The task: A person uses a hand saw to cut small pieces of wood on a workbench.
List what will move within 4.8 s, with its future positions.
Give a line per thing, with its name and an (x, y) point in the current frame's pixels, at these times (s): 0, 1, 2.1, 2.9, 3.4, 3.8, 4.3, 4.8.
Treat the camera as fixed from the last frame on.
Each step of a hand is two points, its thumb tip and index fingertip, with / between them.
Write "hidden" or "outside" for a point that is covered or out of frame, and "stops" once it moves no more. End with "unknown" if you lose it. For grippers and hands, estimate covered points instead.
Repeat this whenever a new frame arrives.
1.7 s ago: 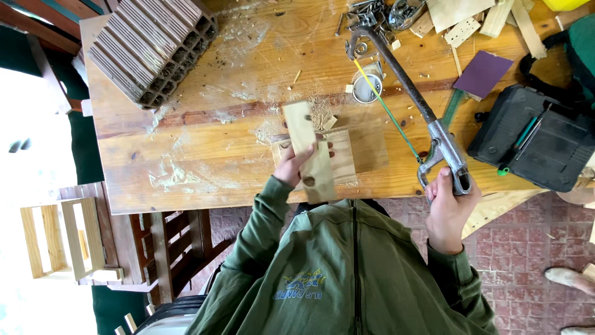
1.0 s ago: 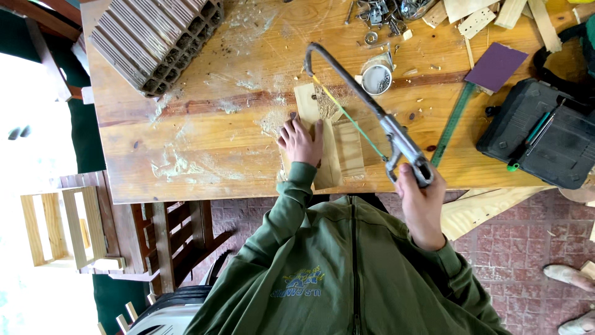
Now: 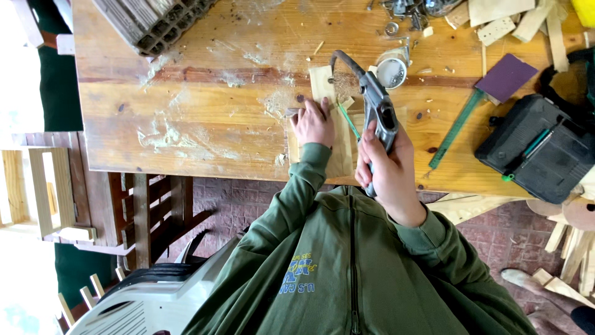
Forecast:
hacksaw with gray handle: (366, 91) (349, 87) (355, 96) (348, 93) (355, 89) (352, 96) (347, 87) (350, 83)
right hand: (368, 130)/(369, 136) (366, 114)/(344, 127) (372, 134)/(349, 151) (358, 130)/(342, 147) (365, 125)/(344, 148) (364, 132)/(345, 159) (362, 122)/(343, 147) (364, 118)/(344, 142)

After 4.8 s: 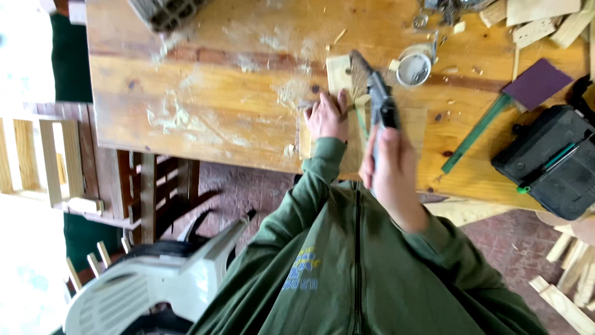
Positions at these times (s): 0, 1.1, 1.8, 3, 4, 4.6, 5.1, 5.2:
hacksaw with gray handle: (377, 90) (367, 92) (364, 95) (379, 131) (379, 124) (373, 87) (383, 29) (397, 36)
small notched wooden plank: (343, 104) (340, 103) (340, 102) (342, 104) (341, 102) (345, 104) (348, 116) (349, 118)
left hand: (346, 93)/(335, 105) (342, 92)/(331, 104) (339, 90)/(334, 102) (338, 91)/(333, 103) (339, 91)/(329, 101) (346, 93)/(336, 104) (350, 99)/(334, 99) (358, 107)/(327, 86)
right hand: (388, 129)/(363, 151) (374, 131)/(357, 148) (370, 140)/(358, 158) (387, 166)/(368, 202) (388, 176)/(371, 200) (382, 115)/(365, 137) (392, 1)/(392, 28) (410, 18)/(410, 36)

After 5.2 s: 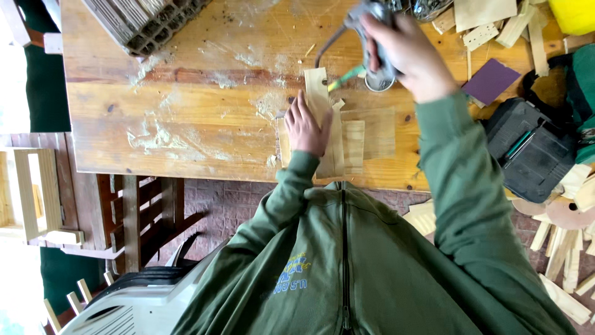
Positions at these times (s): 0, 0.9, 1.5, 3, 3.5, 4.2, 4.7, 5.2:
hacksaw with gray handle: (353, 39) (431, 132) (389, 131) (351, 109) (349, 97) (340, 91) stops
small notched wooden plank: (324, 121) (332, 141) (338, 133) (334, 126) stops
left hand: (330, 110)/(300, 93) (321, 153)/(324, 130) (348, 153)/(327, 113) (329, 105)/(321, 113) (331, 104)/(319, 112) stops
right hand: (362, 22)/(365, 38) (449, 205)/(451, 213) (404, 192)/(407, 209) (360, 160)/(362, 176) (353, 143)/(347, 155) (349, 142)/(336, 154) (352, 150)/(340, 163) (354, 150)/(340, 162)

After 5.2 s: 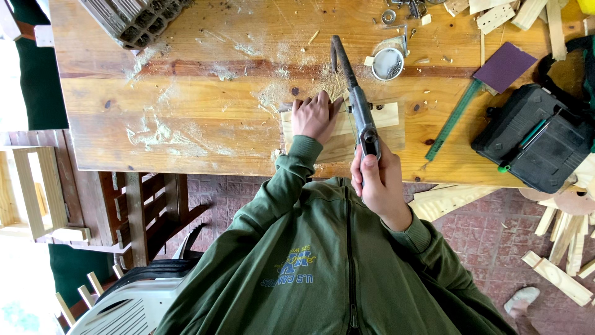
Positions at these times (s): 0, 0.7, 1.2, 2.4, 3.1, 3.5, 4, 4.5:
hacksaw with gray handle: (355, 93) (356, 81) (345, 77) (362, 85) (356, 72) stops
right hand: (370, 154)/(353, 165) (369, 127)/(350, 143) (357, 116)/(346, 128) (379, 120)/(360, 143) (368, 98)/(352, 109) (365, 101)/(352, 118) (360, 97)/(348, 115) (365, 99)/(352, 114)

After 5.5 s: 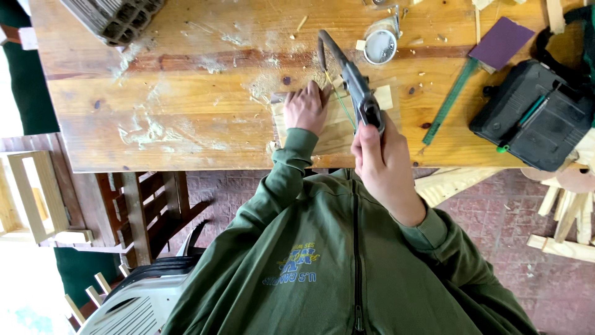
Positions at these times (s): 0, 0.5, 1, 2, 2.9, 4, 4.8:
hacksaw with gray handle: (351, 80) (359, 82) (351, 79) (342, 62) (351, 76) (354, 84) (347, 75)
left hand: (332, 87)/(317, 96) (331, 87)/(317, 98) (329, 86)/(317, 97) (330, 87)/(316, 95) (330, 86)/(317, 97) (340, 145)/(331, 133) (329, 81)/(315, 87)
right hand: (369, 121)/(356, 140) (370, 131)/(358, 131) (368, 126)/(360, 137) (355, 108)/(353, 117) (367, 118)/(359, 130) (367, 125)/(353, 135) (362, 113)/(350, 127)

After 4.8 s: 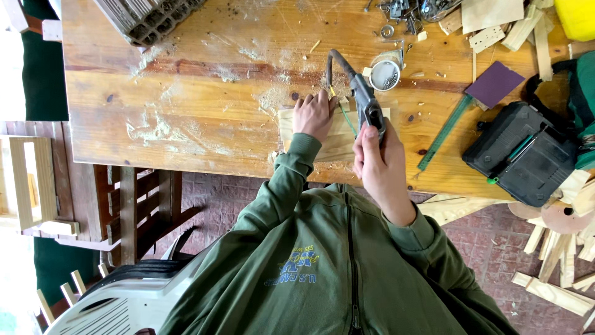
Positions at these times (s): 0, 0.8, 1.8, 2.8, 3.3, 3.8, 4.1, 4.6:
hacksaw with gray handle: (359, 91) (358, 88) (356, 84) (350, 82) (357, 89) (356, 88) (360, 78) (357, 90)
right hand: (370, 126)/(356, 138) (363, 125)/(358, 136) (365, 114)/(355, 125) (357, 115)/(353, 127) (364, 122)/(357, 135) (355, 121)/(352, 130) (361, 116)/(355, 129) (365, 127)/(359, 138)

